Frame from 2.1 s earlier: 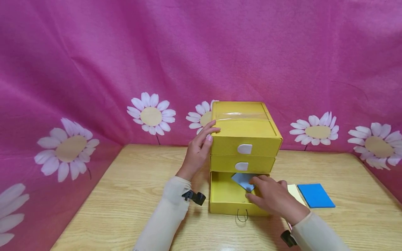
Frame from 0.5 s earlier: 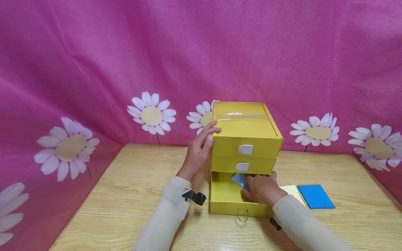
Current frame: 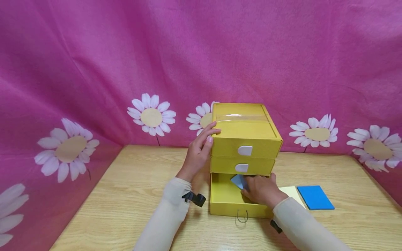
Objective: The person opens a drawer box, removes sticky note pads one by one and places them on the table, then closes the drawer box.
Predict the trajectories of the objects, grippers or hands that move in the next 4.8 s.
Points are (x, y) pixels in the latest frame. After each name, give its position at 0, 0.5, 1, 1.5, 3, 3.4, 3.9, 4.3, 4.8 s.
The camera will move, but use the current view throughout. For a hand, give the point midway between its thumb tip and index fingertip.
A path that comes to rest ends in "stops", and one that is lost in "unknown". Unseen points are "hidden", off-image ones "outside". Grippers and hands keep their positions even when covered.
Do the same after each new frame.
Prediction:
light blue sticky note pad: (241, 182) (241, 182) (241, 183) (241, 184) (242, 186) (243, 186) (245, 187) (248, 188) (252, 189)

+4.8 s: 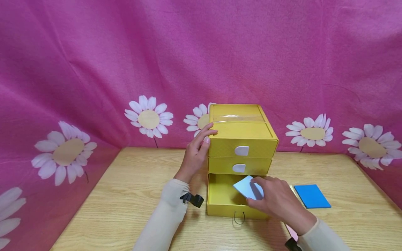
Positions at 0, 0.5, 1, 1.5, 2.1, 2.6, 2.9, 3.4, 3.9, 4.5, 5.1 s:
light blue sticky note pad: (249, 188) (256, 191) (263, 194) (270, 197) (281, 197) (293, 201) (300, 203) (310, 208) (319, 211) (324, 214) (326, 220)
right hand: (250, 189) (258, 192) (263, 193) (270, 195) (280, 193) (293, 201) (299, 202) (308, 207) (315, 209) (317, 216) (320, 222)

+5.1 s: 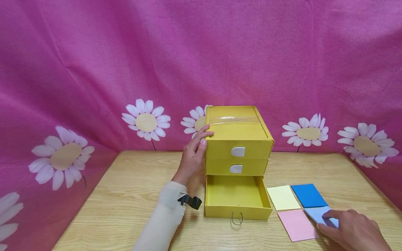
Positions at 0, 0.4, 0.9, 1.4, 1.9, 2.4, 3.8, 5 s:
right hand: (317, 221) (318, 223) (316, 224) (315, 223) (315, 226) (316, 226) (309, 218) (275, 207)

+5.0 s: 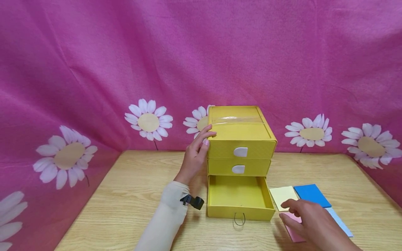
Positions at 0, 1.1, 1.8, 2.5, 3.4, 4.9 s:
yellow drawer with wire loop handle: (240, 201) (240, 201) (240, 201) (240, 201) (239, 199) (239, 192)
right hand: (278, 208) (254, 215) (244, 217) (240, 220) (242, 222) (242, 208)

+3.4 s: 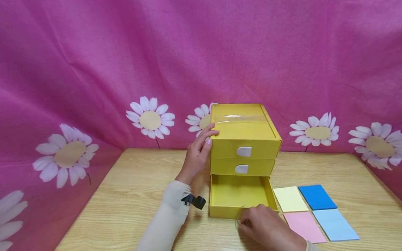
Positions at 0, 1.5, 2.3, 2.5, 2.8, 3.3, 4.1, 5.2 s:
yellow drawer with wire loop handle: (242, 200) (242, 193) (240, 188) (240, 187) (239, 187) (239, 184) (239, 182) (239, 181)
right hand: (245, 223) (245, 209) (245, 202) (245, 200) (245, 197) (243, 193) (241, 190) (239, 185)

